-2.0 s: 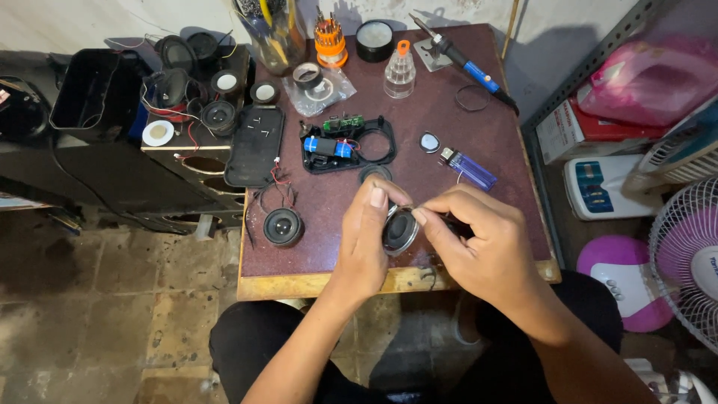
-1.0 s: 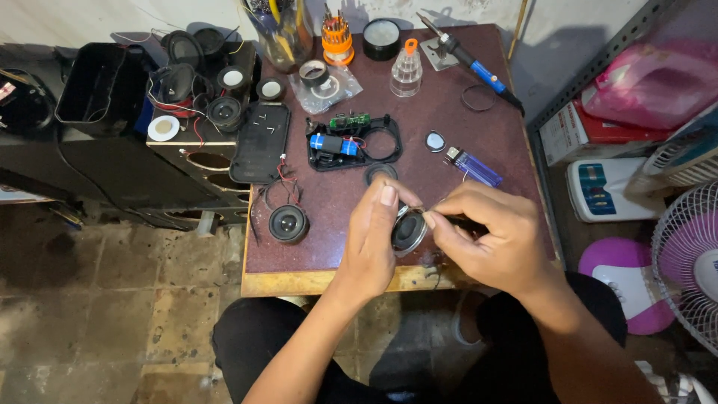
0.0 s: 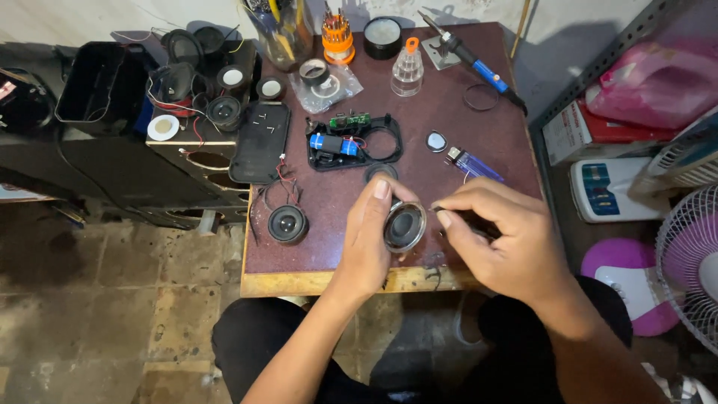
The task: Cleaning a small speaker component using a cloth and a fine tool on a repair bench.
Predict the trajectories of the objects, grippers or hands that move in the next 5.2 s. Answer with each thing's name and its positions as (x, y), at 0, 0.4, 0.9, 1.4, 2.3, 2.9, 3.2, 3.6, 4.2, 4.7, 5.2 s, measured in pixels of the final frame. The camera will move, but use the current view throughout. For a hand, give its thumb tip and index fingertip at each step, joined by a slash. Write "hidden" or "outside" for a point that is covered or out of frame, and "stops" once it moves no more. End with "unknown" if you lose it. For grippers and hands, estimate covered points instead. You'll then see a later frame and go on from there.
thin black-handled metal tool: (473, 221) (464, 225) (466, 223) (464, 218) stops

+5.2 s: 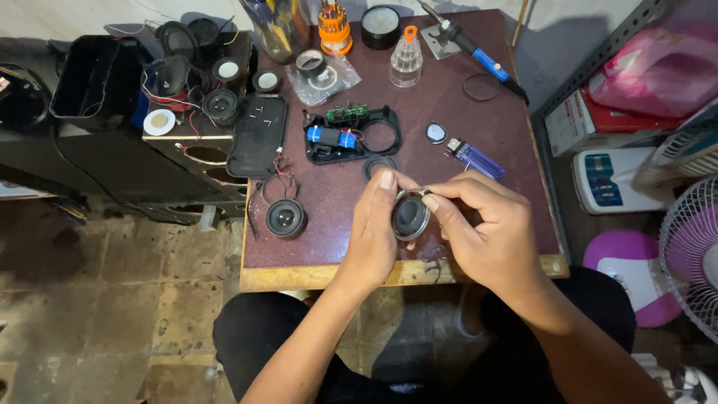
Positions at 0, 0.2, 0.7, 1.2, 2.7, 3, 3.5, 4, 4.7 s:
small round speaker with silver rim: (409, 215) (411, 217) (416, 218) (418, 218) (403, 212) (405, 212) (397, 212) stops
thin black-handled metal tool: (462, 209) (465, 209) (466, 214) (468, 208) (471, 197) (479, 201) (483, 200) (492, 213) (474, 196)
left hand: (389, 176)/(423, 192) (392, 176)/(425, 191) (397, 179)/(423, 185) (400, 182)/(424, 187) (382, 172)/(415, 190) (383, 170)/(421, 191) (373, 168)/(410, 184) stops
right hand: (436, 192)/(427, 192) (432, 191)/(426, 194) (436, 190)/(436, 204) (440, 196)/(441, 211) (448, 192)/(448, 204) (446, 191)/(440, 199) (457, 199)/(447, 197) (454, 201)/(439, 205) (460, 198)/(445, 179)

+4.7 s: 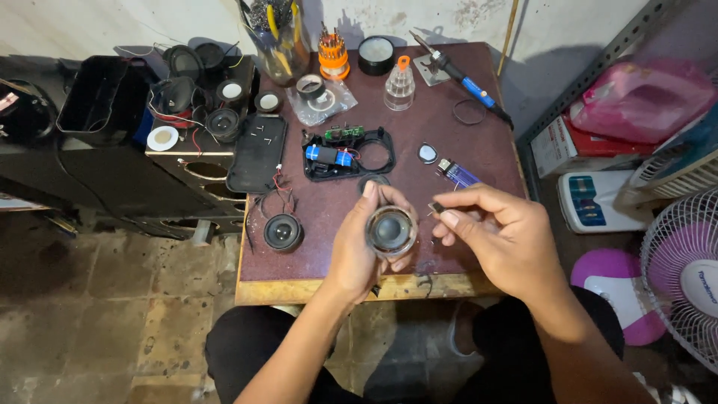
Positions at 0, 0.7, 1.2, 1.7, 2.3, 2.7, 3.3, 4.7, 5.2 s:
small round speaker with silver rim: (390, 230) (399, 233) (401, 233) (403, 233) (402, 234) (403, 233) (399, 231) (404, 234) (404, 235)
thin black-handled metal tool: (462, 213) (461, 227) (459, 229) (453, 231) stops
left hand: (370, 187)/(407, 205) (378, 194)/(410, 205) (379, 193)/(409, 206) (385, 193)/(418, 210) (387, 191)/(421, 213) (387, 192)/(421, 213) (374, 194)/(411, 207) (386, 194)/(420, 214) (387, 195)/(419, 217)
right hand: (449, 215)/(436, 197) (431, 217)/(424, 211) (429, 215)/(423, 208) (429, 219)/(424, 212) (428, 220)/(426, 214) (428, 217)/(424, 212) stops

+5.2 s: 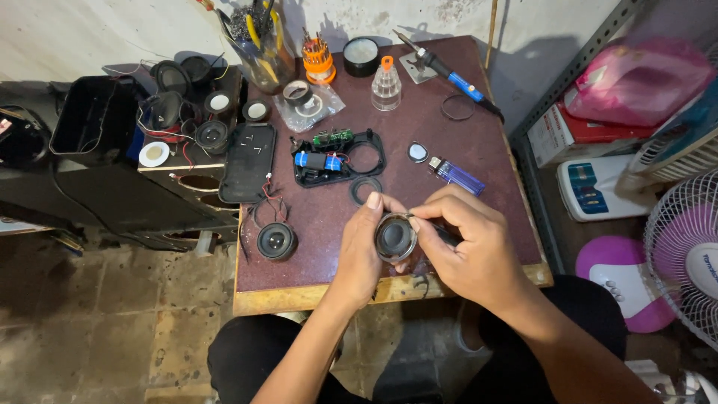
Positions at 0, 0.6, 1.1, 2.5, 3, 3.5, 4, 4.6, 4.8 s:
thin black-handled metal tool: (442, 232) (444, 225) (443, 228) (459, 220) (453, 228) (446, 228) stops
left hand: (375, 198)/(409, 217) (370, 195)/(406, 210) (377, 197)/(412, 213) (372, 196)/(410, 214) (361, 191)/(403, 210) (369, 194)/(408, 210) (371, 195)/(407, 208) (380, 197)/(408, 204) (383, 200)/(409, 205)
right hand: (419, 214)/(412, 213) (416, 211)/(407, 208) (411, 208)/(416, 213) (425, 206)/(429, 206) (426, 212)/(420, 210) (419, 210)/(414, 210) (418, 209)/(414, 208) (414, 207)/(412, 211) (415, 208)/(417, 214)

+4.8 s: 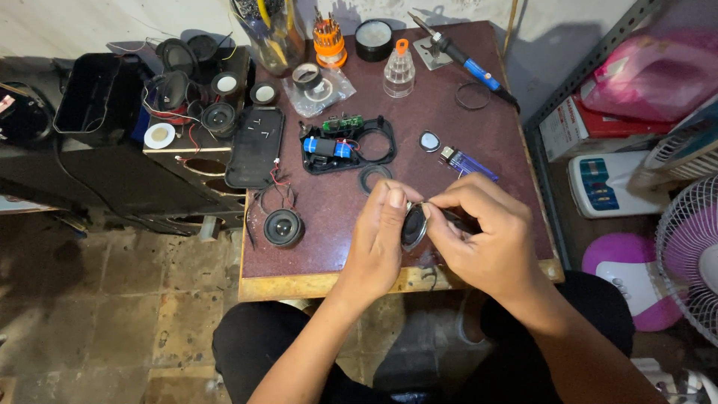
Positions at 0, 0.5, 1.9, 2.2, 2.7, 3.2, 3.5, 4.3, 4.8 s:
small round speaker with silver rim: (413, 226) (417, 227) (407, 226) (391, 225) (388, 225) (405, 237) (408, 239) (386, 223) (388, 220)
thin black-handled metal tool: (458, 220) (460, 222) (477, 207) (480, 227) (479, 221) (482, 195) (487, 193) (488, 193) (469, 212)
left hand: (396, 189)/(421, 195) (400, 192)/(422, 196) (381, 186)/(418, 201) (357, 175)/(406, 195) (354, 173)/(407, 200) (376, 180)/(440, 196) (382, 185)/(445, 189) (347, 177)/(416, 178) (350, 178)/(405, 181)
right hand: (428, 198)/(430, 204) (428, 203)/(433, 209) (445, 213)/(448, 214) (440, 243)/(446, 238) (446, 219)/(442, 224) (457, 191)/(455, 188) (459, 185)/(456, 179) (463, 176)/(449, 173) (440, 210)/(427, 191)

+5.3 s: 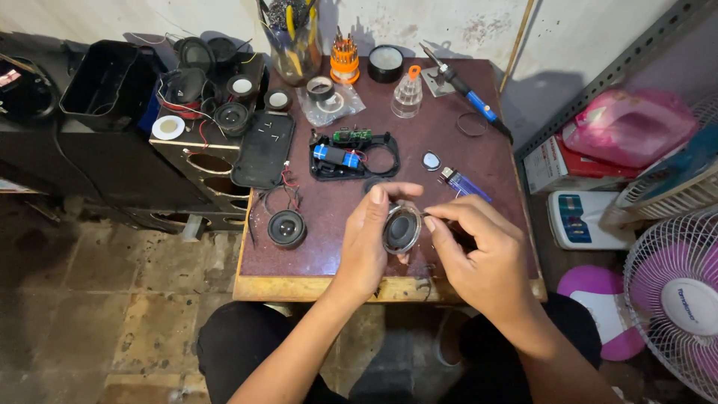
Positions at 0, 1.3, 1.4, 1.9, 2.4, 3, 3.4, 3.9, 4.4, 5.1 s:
left hand: (376, 190)/(416, 192) (382, 193)/(418, 188) (383, 193)/(419, 187) (387, 195)/(416, 187) (377, 191)/(416, 185) (388, 196)/(417, 197) (392, 194)/(423, 207) stops

